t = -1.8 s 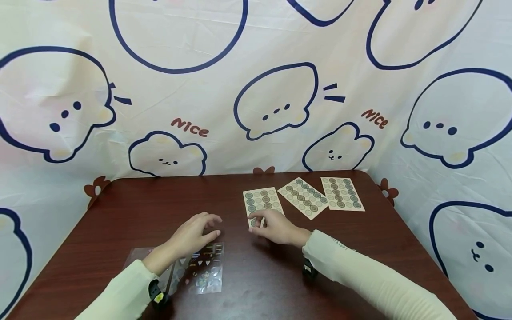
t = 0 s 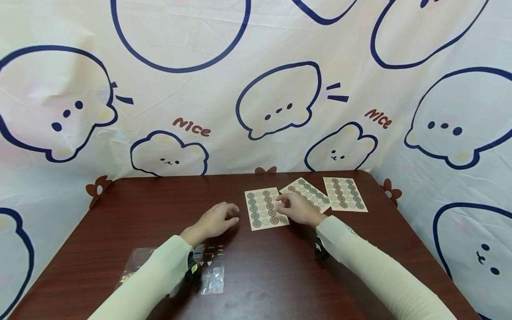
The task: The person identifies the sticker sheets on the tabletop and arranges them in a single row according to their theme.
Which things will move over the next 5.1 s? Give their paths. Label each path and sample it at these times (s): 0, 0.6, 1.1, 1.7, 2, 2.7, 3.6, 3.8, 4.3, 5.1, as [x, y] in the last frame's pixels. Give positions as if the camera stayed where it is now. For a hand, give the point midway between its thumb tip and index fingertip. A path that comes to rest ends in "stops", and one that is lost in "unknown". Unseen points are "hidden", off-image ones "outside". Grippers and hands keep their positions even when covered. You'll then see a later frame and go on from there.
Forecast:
left hand: [233, 215] [241, 210] [244, 207] [249, 210] stops

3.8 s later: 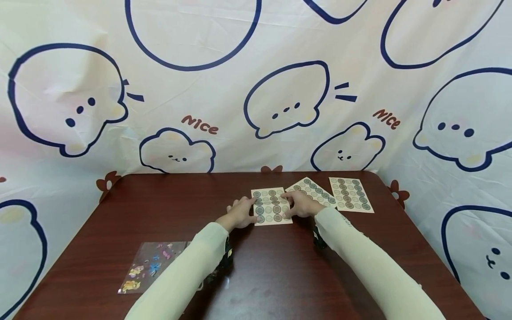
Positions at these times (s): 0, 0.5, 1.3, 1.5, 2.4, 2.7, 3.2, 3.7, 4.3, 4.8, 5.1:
cream sheet of round stickers: [271, 205] [270, 206] [270, 208] [269, 208] [265, 214] [264, 218] [262, 223] [261, 230] [261, 237] [261, 243] [263, 249]
left hand: [254, 208] [255, 208] [254, 210] [253, 210] [247, 214] [245, 218] [243, 223] [242, 230] [241, 235] [241, 241] [242, 247]
right hand: [277, 205] [277, 205] [276, 206] [275, 206] [271, 210] [270, 214] [269, 220] [269, 227] [269, 233] [269, 238] [269, 242]

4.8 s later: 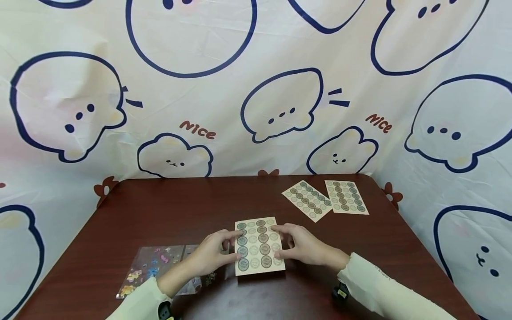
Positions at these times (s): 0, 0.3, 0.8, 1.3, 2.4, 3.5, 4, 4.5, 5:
cream sheet of round stickers: [258, 245] [260, 251] [259, 258] [257, 262] stops
left hand: [239, 244] [240, 250] [240, 256] [239, 260] [238, 263] [237, 264] [237, 264] [238, 264] [239, 250]
right hand: [266, 241] [267, 244] [267, 254] [265, 258] [265, 261] [265, 261] [265, 262] [266, 260] [273, 246]

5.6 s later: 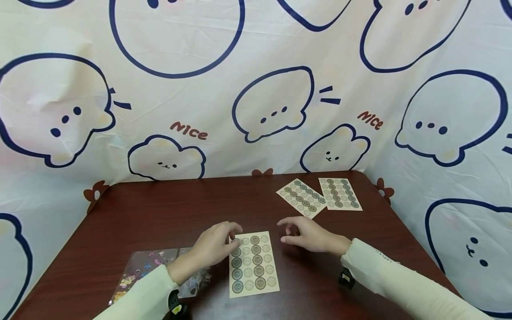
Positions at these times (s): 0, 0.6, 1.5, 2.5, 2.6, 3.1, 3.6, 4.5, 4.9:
cream sheet of round stickers: [302, 199] [302, 199] [302, 199] [302, 198] [301, 199] [296, 200] [291, 201] [280, 203] [273, 206]
left hand: [237, 237] [240, 228] [246, 221] [253, 219] [251, 219] [251, 219] [247, 222] [242, 214] [243, 211]
right hand: [275, 232] [281, 221] [295, 204] [308, 197] [308, 197] [301, 202] [296, 205] [284, 211] [276, 212]

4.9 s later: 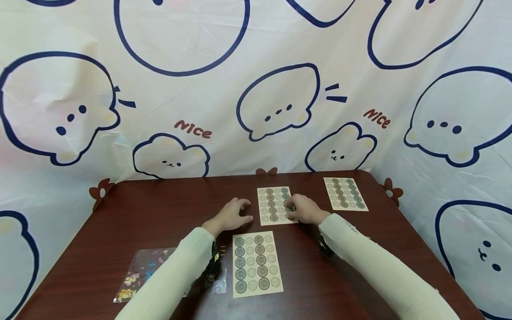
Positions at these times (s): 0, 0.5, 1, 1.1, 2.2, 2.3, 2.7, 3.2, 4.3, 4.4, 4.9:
cream sheet of round stickers: [277, 205] [274, 206] [267, 208] stops
right hand: [280, 212] [279, 206] [272, 208] [271, 208] [271, 208] stops

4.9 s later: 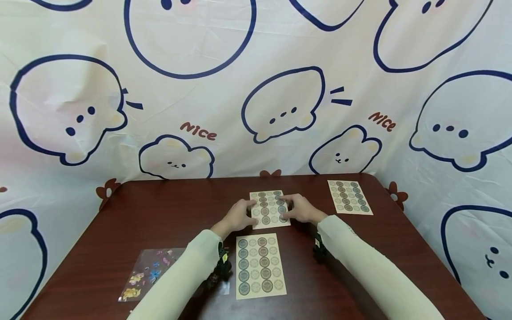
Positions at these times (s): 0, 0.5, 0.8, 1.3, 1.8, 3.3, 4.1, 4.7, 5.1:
cream sheet of round stickers: [270, 209] [269, 207] [269, 206] [270, 210] [272, 213] [285, 229] [293, 236] [302, 245] [306, 252]
left hand: [253, 211] [253, 208] [253, 206] [253, 208] [255, 212] [265, 228] [273, 237] [281, 247] [286, 251]
right hand: [274, 206] [275, 203] [275, 204] [276, 207] [279, 209] [293, 224] [301, 231] [308, 240] [313, 246]

